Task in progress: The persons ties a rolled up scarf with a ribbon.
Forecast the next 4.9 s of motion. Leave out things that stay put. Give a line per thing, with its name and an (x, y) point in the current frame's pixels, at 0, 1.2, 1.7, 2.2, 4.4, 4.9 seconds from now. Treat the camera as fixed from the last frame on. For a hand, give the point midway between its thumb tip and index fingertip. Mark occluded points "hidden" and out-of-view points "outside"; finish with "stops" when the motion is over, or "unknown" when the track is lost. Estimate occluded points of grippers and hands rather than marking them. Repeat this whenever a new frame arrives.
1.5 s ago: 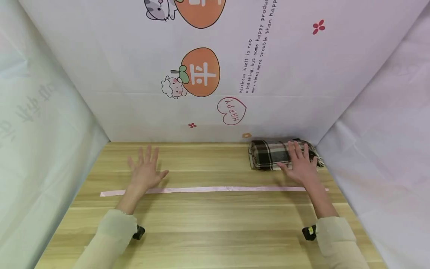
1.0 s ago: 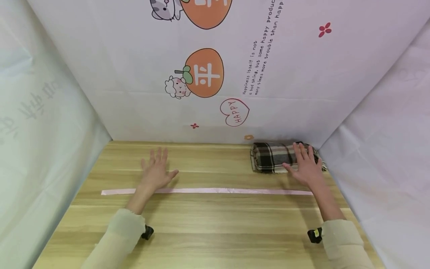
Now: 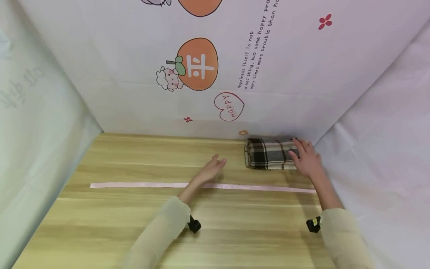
rolled plaid scarf: (277, 153) (280, 154) (281, 152) (283, 152) (289, 157) (264, 161)
left hand: (225, 157) (256, 154) (261, 156) (264, 153) (266, 143) (249, 140)

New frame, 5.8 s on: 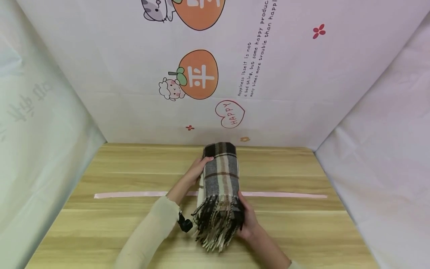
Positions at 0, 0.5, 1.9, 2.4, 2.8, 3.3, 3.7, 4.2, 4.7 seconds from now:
rolled plaid scarf: (221, 188) (215, 196) (212, 198) (213, 197) (214, 189) stops
pink ribbon: (193, 194) (193, 194) (193, 194) (193, 194) (193, 194) (194, 182) stops
left hand: (215, 157) (212, 172) (206, 196) (207, 196) (209, 187) (169, 187) (138, 186) (125, 184) (122, 184)
right hand: (238, 195) (230, 203) (225, 194) (227, 193) (228, 185) (259, 190) (286, 189) (307, 187) (307, 184)

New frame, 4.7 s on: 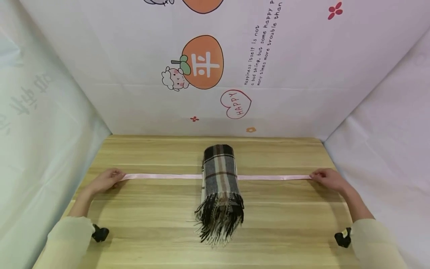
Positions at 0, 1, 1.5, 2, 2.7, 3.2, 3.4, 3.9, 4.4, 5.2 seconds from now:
left hand: (128, 177) (120, 171) (113, 168) (124, 171) (187, 179) (187, 178) (187, 176) (189, 171) (199, 178) (199, 169)
right hand: (315, 176) (326, 173) unknown

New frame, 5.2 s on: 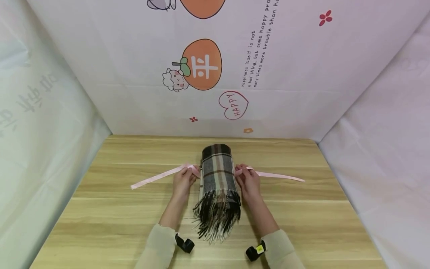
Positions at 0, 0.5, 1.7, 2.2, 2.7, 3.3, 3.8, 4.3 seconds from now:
pink ribbon: (196, 172) (195, 172) (201, 163) (203, 160) (206, 160) (209, 158) (213, 159) (214, 159)
left hand: (198, 168) (200, 169) (209, 164) (210, 161) (212, 160) (215, 159) (218, 160) (219, 159)
right hand: (246, 166) (246, 164) (241, 164) (239, 161) (238, 160) (235, 159) (231, 158) (228, 158)

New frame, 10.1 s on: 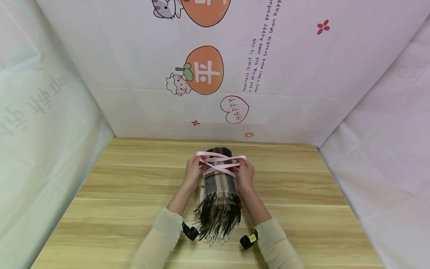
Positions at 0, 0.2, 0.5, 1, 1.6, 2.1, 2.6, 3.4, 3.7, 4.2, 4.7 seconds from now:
left hand: (209, 157) (204, 155) (193, 156) (190, 160) (184, 163) (183, 164) (199, 160) (214, 162) (212, 159) (207, 160) (203, 165)
right hand: (241, 160) (247, 159) (255, 157) (258, 162) (261, 166) (263, 168) (249, 161) (232, 161) (234, 159) (237, 159) (244, 163)

